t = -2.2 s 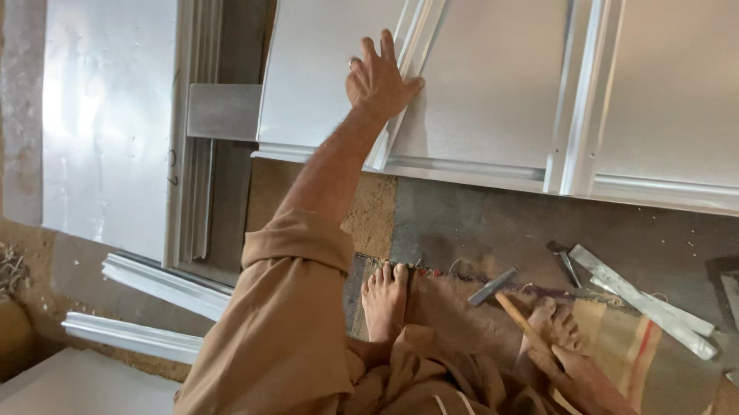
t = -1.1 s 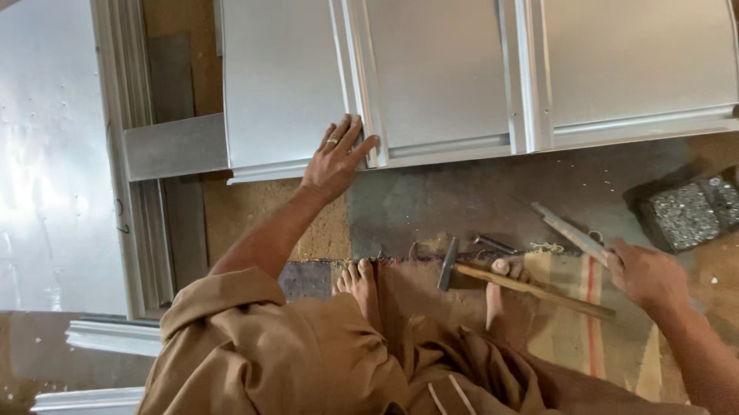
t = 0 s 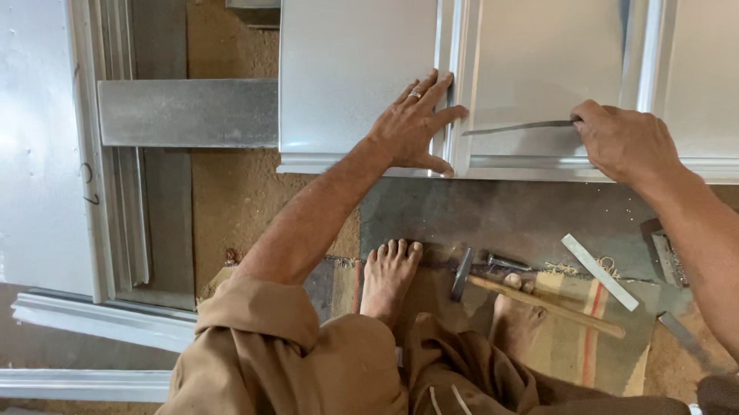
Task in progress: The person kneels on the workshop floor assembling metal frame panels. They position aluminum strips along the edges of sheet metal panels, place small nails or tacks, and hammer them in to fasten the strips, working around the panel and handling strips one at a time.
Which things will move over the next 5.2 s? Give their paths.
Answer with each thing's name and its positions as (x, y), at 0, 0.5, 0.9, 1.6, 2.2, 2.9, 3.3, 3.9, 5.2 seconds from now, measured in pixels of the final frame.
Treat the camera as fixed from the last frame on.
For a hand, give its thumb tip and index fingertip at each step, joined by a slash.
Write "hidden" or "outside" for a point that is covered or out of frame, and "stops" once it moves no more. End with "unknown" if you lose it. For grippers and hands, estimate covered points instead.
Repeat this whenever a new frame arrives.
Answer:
wooden-handled hammer: (529, 300) (529, 300) (529, 300) (529, 300) (529, 300) (529, 300) (471, 279) (521, 201) (668, 144)
large framed sheet metal panel: (531, 83) (531, 83) (531, 83) (531, 83) (531, 83) (516, 128) (495, 136) stops
ribbed aluminum strip: (457, 83) (453, 82) (451, 42) (450, 72) (450, 103) (485, 118) (453, 119) (453, 111) (456, 96)
long flat metal gauge strip: (525, 126) (519, 126) (516, 125) (543, 203) (543, 226) stops
left hand: (451, 180)/(464, 110) (445, 181)/(458, 108) (446, 178)/(458, 105) (440, 177)/(452, 120) (433, 151)/(451, 124) (462, 124)/(472, 94) (438, 155)/(454, 130) stops
right hand: (580, 124)/(581, 118) (573, 128)/(573, 121) (571, 126)/(571, 117) (602, 209)/(606, 203) (474, 223)/(470, 224) (464, 142)/(472, 149) (485, 268)/(498, 269) (522, 236)/(542, 247) (653, 188)/(619, 211)

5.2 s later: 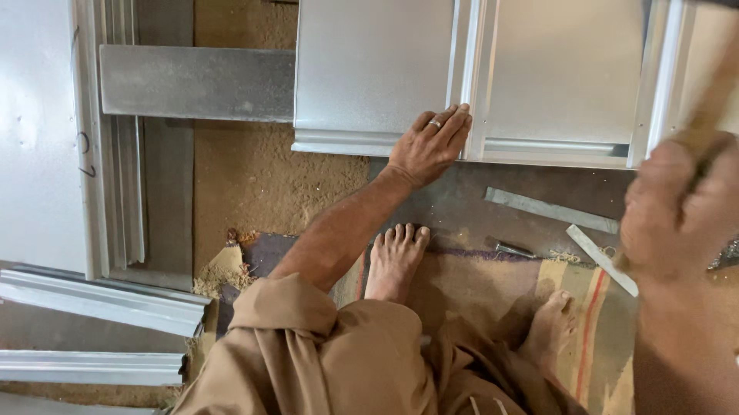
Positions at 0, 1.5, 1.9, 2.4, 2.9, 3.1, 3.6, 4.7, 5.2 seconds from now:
wooden-handled hammer: (707, 115) (474, 254) (474, 254) (500, 281) (507, 222) (524, 164) (545, 150) (526, 101) (490, 142)
large framed sheet metal panel: (548, 78) (485, 94) (471, 86) (514, 90) (514, 72) stops
ribbed aluminum strip: (473, 78) (484, 95) (485, 89) (475, 92) outside outside (493, 10) (457, 75) (457, 75)
left hand: (452, 138)/(466, 115) (414, 110)/(419, 102) (410, 109)/(416, 100) (418, 159)/(409, 134) (491, 33)/outside (491, 33)/outside (468, 111)/(466, 46) (447, 159)/(458, 72) (444, 160)/(458, 72)
right hand: (680, 165)/(640, 190) (461, 166)/(461, 161) (453, 126)/(458, 128) (506, 302)/(521, 286) (515, 246)/(523, 243) (529, 202)/(539, 207) (542, 186)/(551, 191) (531, 140)/(541, 139) (511, 167)/(523, 167)

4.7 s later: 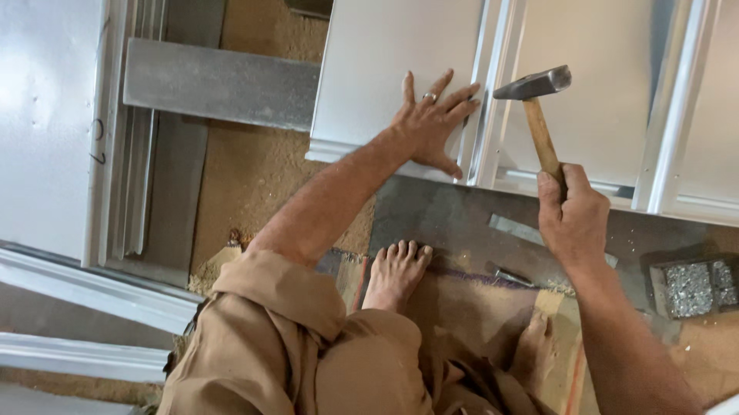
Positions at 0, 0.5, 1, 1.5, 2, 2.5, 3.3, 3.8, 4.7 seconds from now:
wooden-handled hammer: (543, 141) (505, 174) (515, 168) (535, 171) (555, 162) (685, 181) (525, 351) stops
large framed sheet metal panel: (560, 98) (560, 98) (560, 98) (560, 98) (560, 98) (560, 98) (649, 168) (650, 72) (434, 56)
ribbed aluminum strip: (494, 92) (494, 92) (494, 92) (494, 92) (494, 92) (494, 92) (549, 130) (568, 35) (421, 48)
left hand: (456, 183)/(474, 101) (452, 184)/(474, 101) (454, 185)/(474, 101) (454, 185)/(474, 101) (453, 182)/(473, 99) (454, 182)/(474, 100) (543, 199)/(530, 175) (550, 157)/(539, 144) (500, 284)/(513, 275)
right hand: (541, 175)/(549, 175) (519, 199)/(531, 200) (519, 203)/(532, 202) (528, 202)/(539, 204) (548, 220)/(540, 228) (594, 210)/(571, 216) (568, 311)/(574, 313) (677, 280)/(707, 289) outside

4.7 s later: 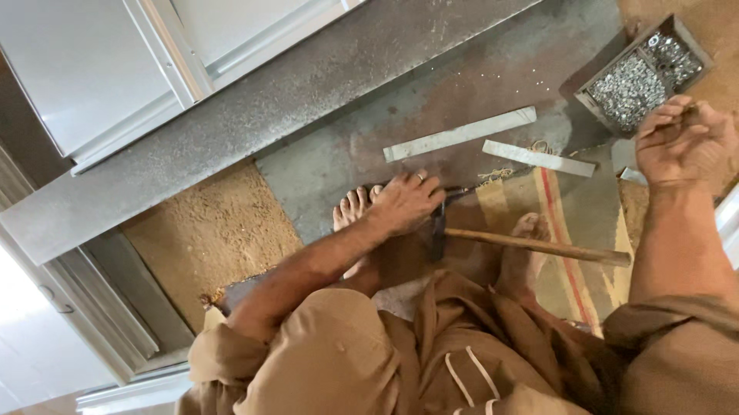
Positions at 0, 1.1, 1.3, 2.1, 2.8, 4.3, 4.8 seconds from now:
wooden-handled hammer: (525, 244) (525, 244) (525, 244) (525, 244) outside outside (468, 31)
large framed sheet metal panel: (191, 46) outside outside outside outside stops
ribbed aluminum strip: (170, 50) outside outside outside outside stops
dark steel punch: (445, 194) (326, 43) (320, 42) (330, 40) outside outside outside
left hand: (429, 205)/(435, 189) (322, 44)/(306, 33) (313, 45)/(297, 31) (324, 36)/(307, 25) outside outside outside
right hand: (705, 86)/(697, 98) (436, 38)/(438, 31) (411, 14)/(413, 8) (452, 187)/(465, 174) (517, 36)/(542, 31) (570, 48)/(576, 84) outside

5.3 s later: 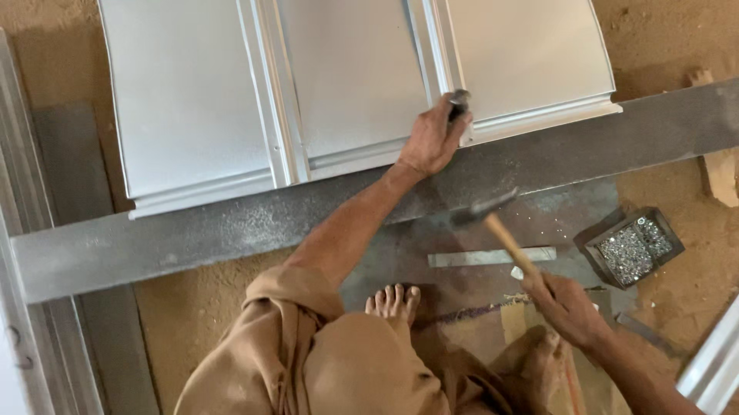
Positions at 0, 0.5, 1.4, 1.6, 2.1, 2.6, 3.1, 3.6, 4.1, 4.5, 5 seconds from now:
wooden-handled hammer: (510, 244) (504, 306) (504, 306) (504, 306) (504, 306) (504, 306) (504, 306) (504, 306) (518, 313) (604, 182) (541, 168)
large framed sheet metal panel: (358, 86) (373, 108) (379, 107) (381, 107) (372, 117) (376, 116) (384, 95) (371, 106) (350, 104) stops
ribbed aluminum strip: (275, 92) (288, 113) (294, 116) (296, 116) (295, 125) (299, 122) (303, 107) (299, 116) (274, 114) stops
dark steel punch: (457, 105) (384, 170) (382, 161) (380, 159) (386, 170) (389, 166) (386, 147) (390, 164) (442, 118) (452, 134) (447, 124)
left hand: (469, 118)/(461, 108) (381, 174)/(376, 161) (389, 165)/(372, 154) (388, 166)/(371, 154) (381, 170)/(375, 159) (387, 166)/(377, 158) (387, 152)/(374, 138) (384, 165)/(378, 156) (446, 131)/(442, 114) (449, 144)/(448, 123) (446, 134)/(443, 119)
right hand: (526, 277)/(536, 297) (522, 263)/(516, 257) (442, 150)/(446, 145) (441, 151)/(445, 142) (488, 225)/(493, 228) (493, 250)/(499, 247) (442, 152)/(449, 149) (480, 216)/(485, 212) (526, 328)/(537, 318) (539, 198)/(561, 198) (594, 142)/(605, 154)

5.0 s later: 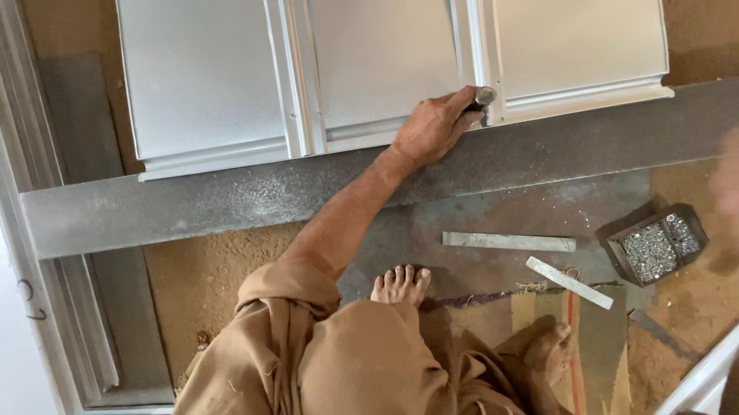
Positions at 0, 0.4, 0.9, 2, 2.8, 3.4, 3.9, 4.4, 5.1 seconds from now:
wooden-handled hammer: (600, 154) (553, 142) (545, 175) (511, 297) (511, 297) (511, 297) (519, 316) (665, 164) (663, 199)
large framed sheet metal panel: (387, 69) (387, 69) (387, 69) (438, 58) (505, 71) (498, 70) (503, 64) stops
ribbed aluminum strip: (296, 76) (296, 76) (296, 76) (428, 60) (447, 74) (462, 72) (432, 62) stops
dark steel punch: (480, 100) (480, 102) (475, 106) (386, 153) (327, 156) (324, 151) (329, 102) (460, 107) (462, 104)
left hand: (478, 112)/(477, 94) (474, 120)/(474, 97) (472, 115)/(468, 92) (380, 147)/(380, 138) (322, 158)/(327, 144) (316, 153)/(321, 141) (359, 104)/(357, 99) (460, 123)/(458, 107) (460, 117)/(460, 102)
right hand: (658, 129)/(665, 144) (557, 173)/(567, 186) (543, 215)/(553, 225) (480, 259)/(474, 261) (477, 170)/(483, 168) (455, 135)/(473, 128) (523, 336)/(530, 315) (594, 197)/(594, 194) (674, 146)/(646, 158)

